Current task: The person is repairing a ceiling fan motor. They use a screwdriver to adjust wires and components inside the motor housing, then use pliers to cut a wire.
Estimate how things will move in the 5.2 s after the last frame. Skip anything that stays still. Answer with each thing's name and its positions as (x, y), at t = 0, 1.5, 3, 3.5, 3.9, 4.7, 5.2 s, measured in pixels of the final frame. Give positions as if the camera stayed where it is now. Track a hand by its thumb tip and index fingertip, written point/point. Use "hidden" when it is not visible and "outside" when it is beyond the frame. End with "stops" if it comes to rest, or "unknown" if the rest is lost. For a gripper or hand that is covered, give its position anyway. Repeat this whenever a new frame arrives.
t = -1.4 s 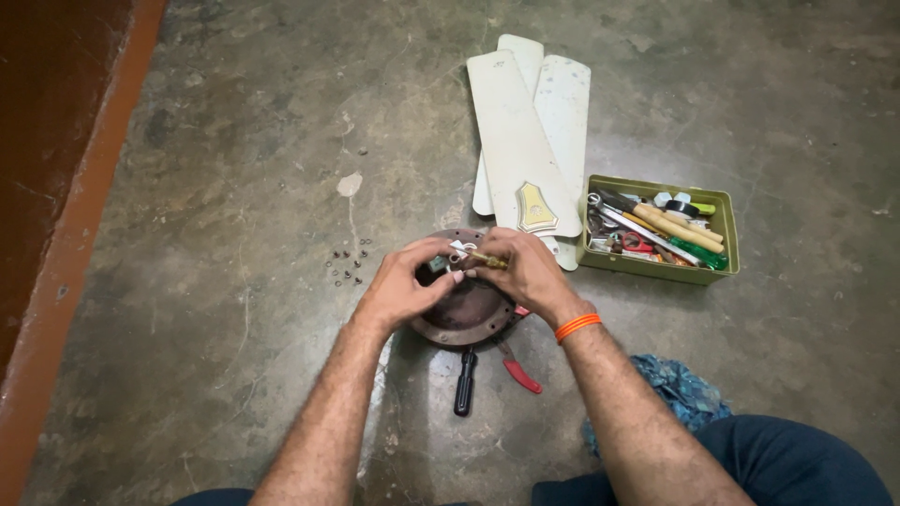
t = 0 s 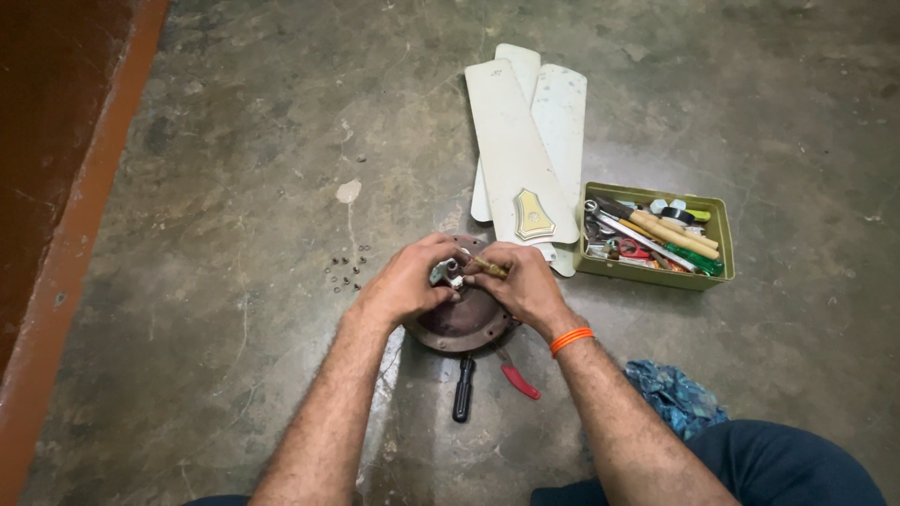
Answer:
small yellow tester screwdriver: (487, 266) (490, 252) (502, 301) (497, 299) stops
left hand: (451, 296)/(468, 261) (465, 272)/(459, 260) stops
right hand: (473, 281)/(469, 269) (476, 262)/(482, 282) (499, 309)/(496, 293) (499, 308)/(496, 294) (499, 309)/(495, 295) (500, 296)/(492, 285) (494, 294)/(500, 287)

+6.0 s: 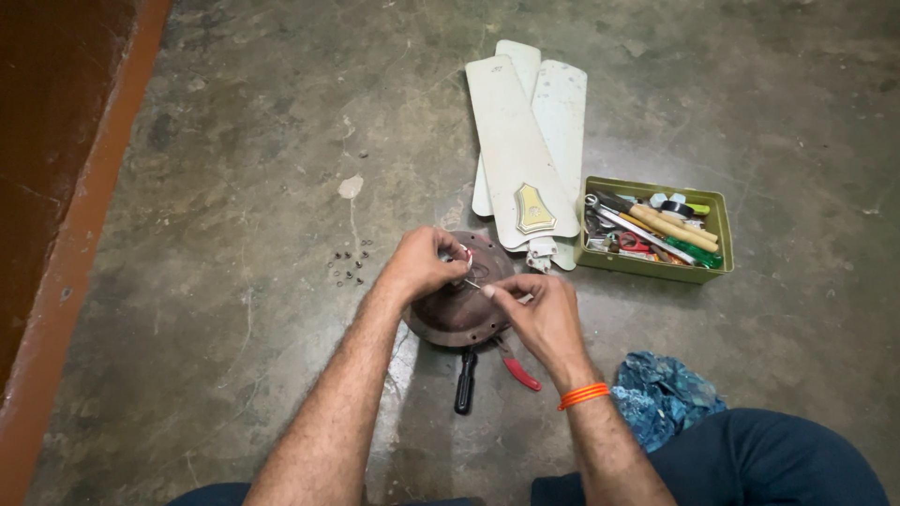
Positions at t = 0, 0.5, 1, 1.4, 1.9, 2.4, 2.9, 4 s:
right hand: (490, 291)/(496, 287) (486, 290)/(487, 289) (486, 298)/(486, 288) (492, 292)/(486, 303) (489, 300)/(487, 296) stops

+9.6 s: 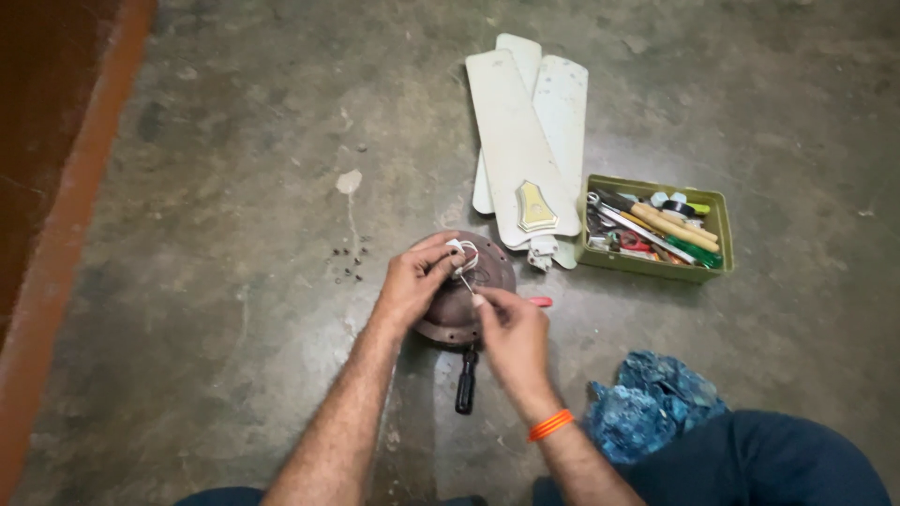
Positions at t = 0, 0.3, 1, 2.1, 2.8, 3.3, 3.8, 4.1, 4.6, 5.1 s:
round brown ceiling fan motor: (460, 291) (458, 291) (457, 291) (443, 283) (442, 282) (444, 284) (442, 281) stops
small yellow tester screwdriver: (475, 297) (473, 298) (474, 296) (487, 292) (482, 279) (491, 296) (496, 282) (495, 274) (496, 264) (492, 258)
left hand: (458, 260)/(464, 248) (458, 262)/(461, 249) (457, 262)/(460, 249) (436, 253)/(438, 242) (433, 256)/(437, 245) (432, 260)/(437, 249) (419, 247)/(429, 245) (406, 240)/(422, 243) (403, 236)/(422, 242) (398, 231)/(419, 237)
right hand: (479, 297)/(478, 283) (474, 306)/(474, 293) (472, 305)/(472, 290) (483, 295)/(484, 284) (477, 288)/(480, 266) (469, 293)/(491, 273) (477, 277)/(471, 277) (477, 274)/(481, 272) (477, 264)/(479, 269) (473, 258)/(476, 270)

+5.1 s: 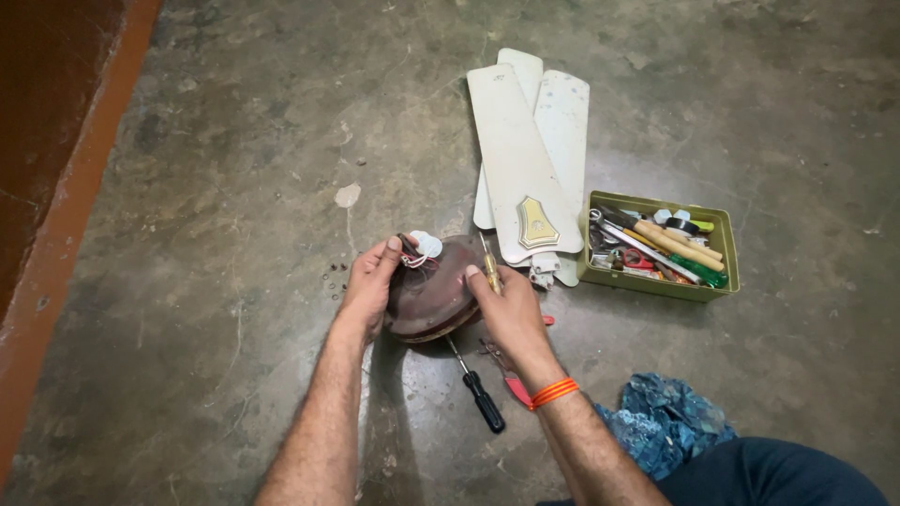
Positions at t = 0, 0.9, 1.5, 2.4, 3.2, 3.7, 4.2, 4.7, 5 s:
round brown ceiling fan motor: (433, 290) (446, 293) (444, 302) (455, 299) (457, 296) (456, 294) stops
small yellow tester screwdriver: (491, 270) (508, 274) (505, 276) (521, 256) (501, 260) (485, 262) (484, 242) stops
left hand: (395, 240)/(417, 247) (420, 247)/(433, 247) (424, 247)/(432, 250) (433, 242)/(441, 252) (437, 233)/(452, 246) (437, 231)/(452, 244) (440, 227)/(453, 243) stops
right hand: (471, 270)/(474, 281) (492, 275)/(488, 295) (496, 284)/(495, 303) (530, 260)/(511, 271) (494, 264)/(493, 244) (484, 270)/(481, 238) (478, 248)/(491, 220) stops

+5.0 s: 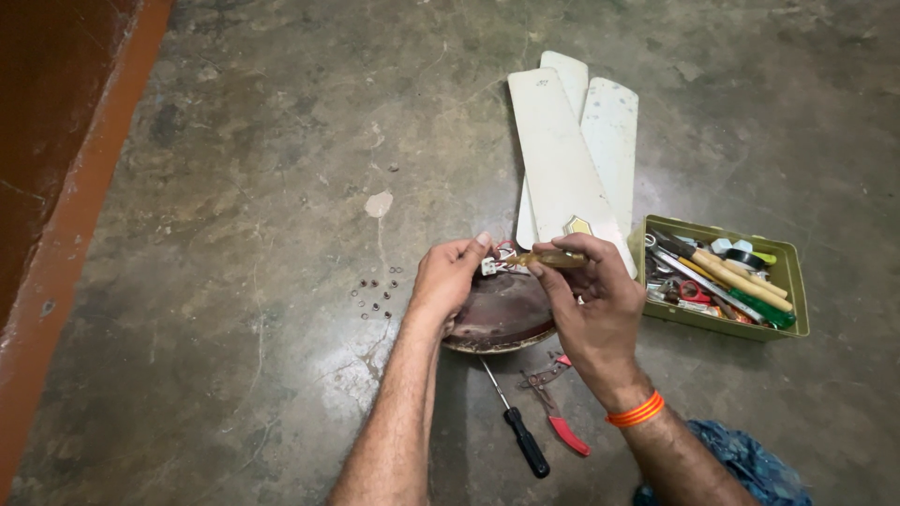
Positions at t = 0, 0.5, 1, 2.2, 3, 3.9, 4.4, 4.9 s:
small yellow tester screwdriver: (544, 259) (544, 259) (532, 264) (513, 265) (517, 264) (517, 279) (515, 267) (512, 262)
right hand: (541, 266)/(560, 238) (539, 266)/(558, 240) (515, 272)/(531, 236) (507, 283)/(521, 257) (516, 274)/(529, 251) (496, 290)/(504, 260) (519, 273)/(522, 245) (522, 267)/(521, 240)

